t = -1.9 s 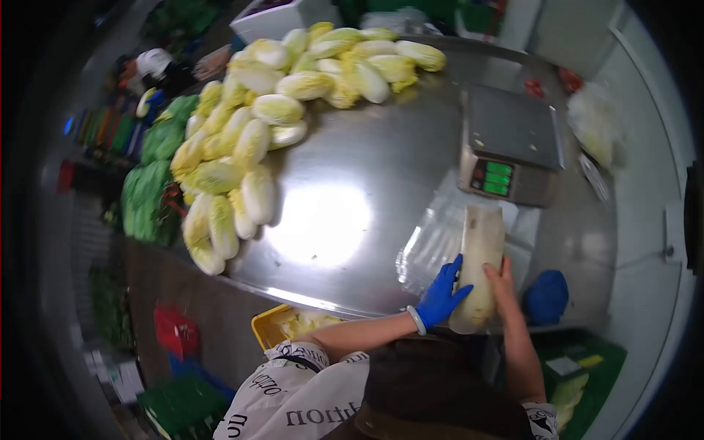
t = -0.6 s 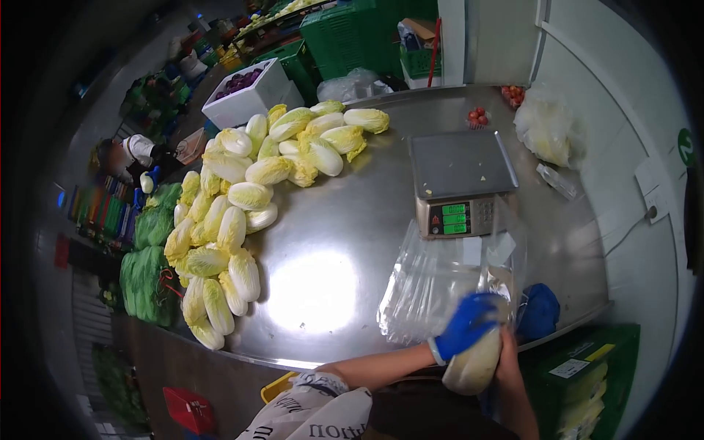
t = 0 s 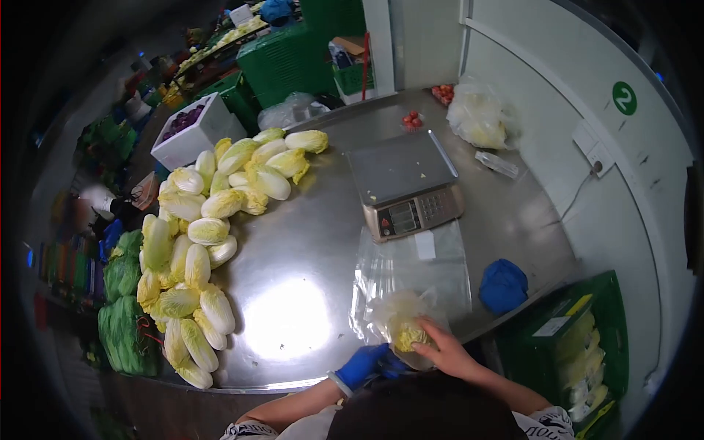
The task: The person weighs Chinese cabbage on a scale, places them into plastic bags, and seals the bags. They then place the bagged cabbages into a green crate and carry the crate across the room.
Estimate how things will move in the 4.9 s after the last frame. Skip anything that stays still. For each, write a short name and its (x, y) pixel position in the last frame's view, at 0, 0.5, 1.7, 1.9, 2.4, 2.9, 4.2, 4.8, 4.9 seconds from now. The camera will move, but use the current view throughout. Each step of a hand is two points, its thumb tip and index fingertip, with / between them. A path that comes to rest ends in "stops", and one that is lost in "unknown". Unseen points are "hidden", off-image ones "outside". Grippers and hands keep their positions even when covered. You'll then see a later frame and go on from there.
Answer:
yellow Chinese cabbage: (408, 337) (391, 322) (411, 357) (412, 361) (414, 361) (410, 355) (407, 359) (420, 353) (439, 362)
translucent plastic wrapping sheet: (403, 324) (506, 289) (470, 222) stops
clear plastic bag: (409, 297) (391, 313) (414, 371) (415, 375) (417, 376) (412, 372) (403, 359) (413, 348) (431, 358)
left hand: (386, 346)/(398, 355) (362, 333)/(378, 343) (380, 406)/(391, 403) (381, 409)/(392, 405) (383, 410)/(392, 406) (371, 404)/(367, 390) (372, 362)/(375, 370) (372, 347)/(364, 333) (380, 335)/(381, 321)
right hand: (414, 347)/(421, 318) (525, 360)/(534, 356) (393, 418)/(394, 413) (401, 423)/(405, 417) (399, 420)/(399, 417) (480, 398)/(475, 388) (427, 354)/(432, 363) (406, 370)/(404, 347) (422, 359)/(424, 337)

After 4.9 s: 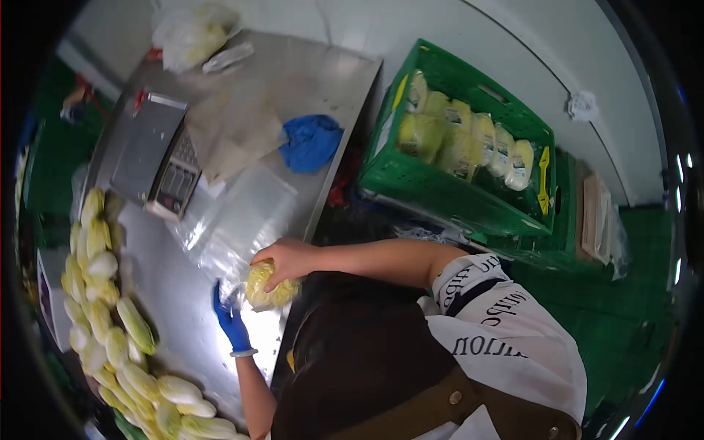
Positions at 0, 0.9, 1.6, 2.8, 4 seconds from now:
yellow Chinese cabbage: (269, 284) (507, 164) (475, 157) hidden hidden
clear plastic bag: (266, 284) (505, 169) (475, 157) hidden hidden
light green Chinese cabbage: (135, 324) (135, 324) (135, 324) (131, 266) (172, 156)
pale yellow Chinese cabbage: (117, 348) (117, 348) (117, 348) (117, 348) (109, 195)
left hand: (232, 298)/(224, 285) (334, 226)/(339, 219) (289, 264)/(280, 253) (103, 307)/(98, 293) (111, 205)/(119, 198)
right hand: (271, 287)/(257, 266) (506, 179)/(498, 171) (350, 178)/(334, 158) (124, 296)/(116, 265) (150, 157)/(158, 147)

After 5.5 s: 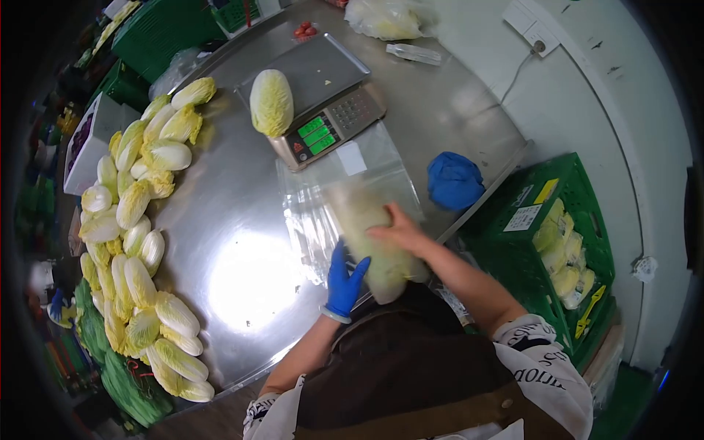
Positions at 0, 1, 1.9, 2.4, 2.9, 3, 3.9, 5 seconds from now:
translucent plastic wrapping sheet: (374, 240) (400, 236) (381, 262) (363, 171) (381, 155) stops
light green Chinese cabbage: (380, 247) (409, 239) (358, 269) (344, 270) (353, 279) (361, 292) (359, 291) (360, 300)
clear plastic bag: (357, 181) (389, 191) (356, 241) (344, 259) (358, 286) (367, 299) (371, 307) (358, 301)
left hand: (365, 261)/(345, 242) (425, 244)/(427, 228) (324, 294)/(342, 298) (311, 293)/(332, 299) (335, 332)/(356, 326) (349, 341)/(368, 334) (351, 358)/(342, 348) (346, 325)/(342, 326)
right hand: (369, 230)/(381, 208) (421, 213)/(416, 207) (358, 312)/(362, 308) (400, 265)/(388, 247) (412, 300)/(407, 299) (422, 308)/(414, 307) (472, 312)/(462, 306) (388, 341)/(372, 328)

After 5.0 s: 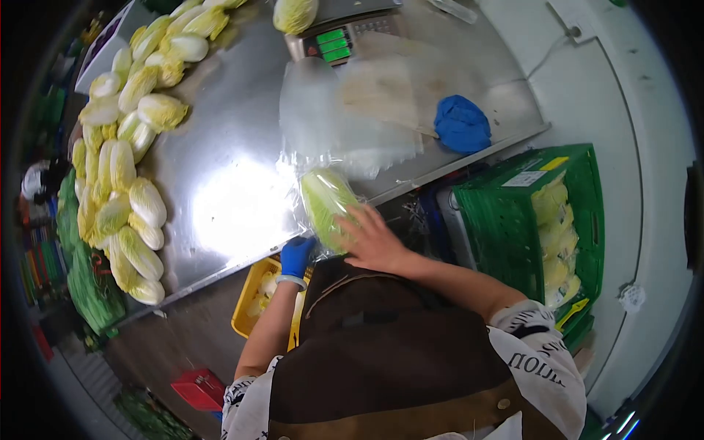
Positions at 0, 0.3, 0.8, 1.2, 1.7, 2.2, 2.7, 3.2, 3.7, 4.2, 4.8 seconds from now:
translucent plastic wrapping sheet: (396, 82) (396, 82) (396, 82) (396, 82) (396, 82) (378, 68) (287, 143) (250, 99) (310, 134) (325, 137) (429, 196)
light green Chinese cabbage: (331, 209) (351, 194) (555, 253) (566, 306) hidden hidden hidden hidden hidden hidden hidden
clear plastic bag: (329, 211) (352, 196) (555, 254) (561, 307) hidden hidden hidden hidden hidden hidden hidden
white and yellow Chinese cabbage: (146, 202) (146, 202) (146, 202) (146, 202) (146, 202) (146, 202) (151, 200) (238, 141) (325, 136) (333, 145) (434, 202)
clear plastic bag: hidden hidden hidden hidden (352, 103) (352, 103) (352, 103) (352, 103) (352, 103) (352, 103) (370, 105)
left hand: (311, 241)/(307, 242) (311, 210)/(303, 181) (498, 280)/(505, 237) (442, 238)/(442, 235) (375, 237)/(370, 232) (169, 235)/(170, 235) (157, 205)/(155, 208) (199, 154)/(228, 157) (284, 168)/(284, 159) (329, 147)/(307, 139) (371, 127)/(373, 126)
right hand: (349, 260)/(334, 237) (351, 213)/(354, 178) (549, 283)/(550, 253) (565, 312)/(562, 305) (562, 252)/(565, 244) (377, 123)/(384, 117) (291, 178)/(288, 160) (277, 144)/(232, 111) (337, 139)/(353, 112) (335, 129)/(350, 127) (448, 187)/(433, 183)

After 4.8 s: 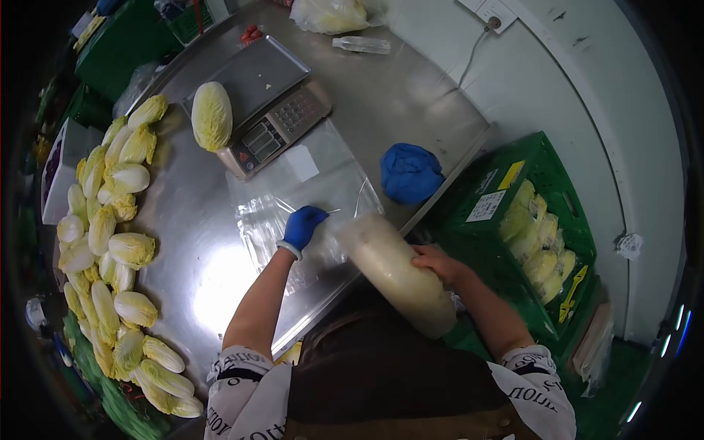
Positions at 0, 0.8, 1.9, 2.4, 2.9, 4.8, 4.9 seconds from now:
translucent plastic wrapping sheet: (396, 273) (330, 249) (333, 244) (389, 114) (387, 137) stops
white and yellow Chinese cabbage: (403, 277) (338, 259) (299, 282) (290, 297) (302, 295) (305, 305) (305, 305)
clear plastic bag: (313, 192) (315, 231) (293, 254) (289, 275) (313, 302) (322, 320) (322, 320)
left hand: (323, 217)/(324, 214) (333, 280)/(346, 271) (273, 303)/(287, 311) (265, 324)/(274, 321) (306, 348)/(307, 338) (324, 374)/(330, 368) (323, 375)/(317, 364)
right hand: (410, 262)/(397, 253) (346, 242)/(345, 231) (291, 302)/(299, 293) (377, 243)/(358, 221) (351, 304)/(345, 304) (456, 301)/(450, 299) (449, 312)/(441, 305)

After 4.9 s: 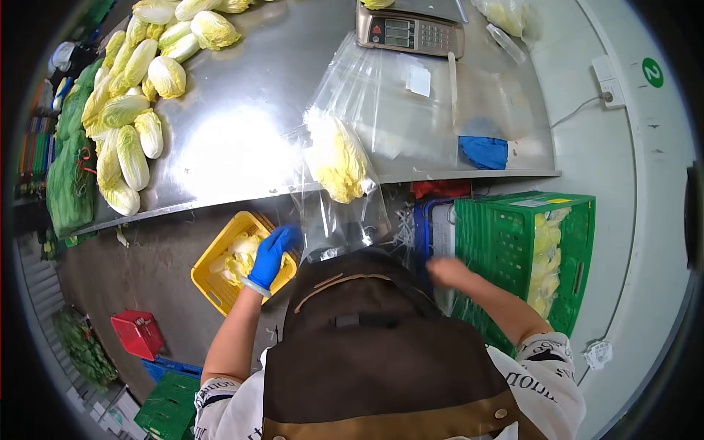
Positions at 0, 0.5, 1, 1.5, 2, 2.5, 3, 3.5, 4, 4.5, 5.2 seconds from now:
light green Chinese cabbage: hidden hidden hidden (554, 334) (540, 337) (530, 339) (525, 322) (522, 319) (528, 328) (528, 328) hidden
clear plastic bag: hidden hidden hidden (553, 335) (541, 338) (532, 341) (528, 325) (527, 322) (525, 328) (525, 328) hidden
white and yellow Chinese cabbage: (338, 158) (343, 165) (338, 165) (400, 159) (573, 345) (544, 386) (531, 362) (531, 356) (533, 352) (533, 352) hidden
clear plastic bag: (340, 184) (342, 171) (335, 165) (405, 161) (572, 340) (541, 385) (530, 361) (529, 356) (531, 352) (531, 352) hidden
left hand: (290, 240)/(292, 227) (294, 196)/(303, 196) (305, 184)/(306, 190) (342, 116)/(359, 122) (521, 310)/(538, 295) (508, 355)/(509, 359) (505, 347)/(509, 345) (502, 335)/(507, 336) (478, 233)/(482, 235) (336, 205)/(339, 202) (320, 198)/(322, 189)
right hand: (437, 280)/(433, 269) (388, 173)/(385, 189) (365, 188)/(367, 165) (459, 150)/(444, 144) (565, 352)/(569, 351) (536, 382)/(539, 392) (536, 355)/(526, 361) (516, 359)/(525, 358) (529, 358)/(532, 358) (516, 327)/(529, 328) (453, 135)/(473, 111)

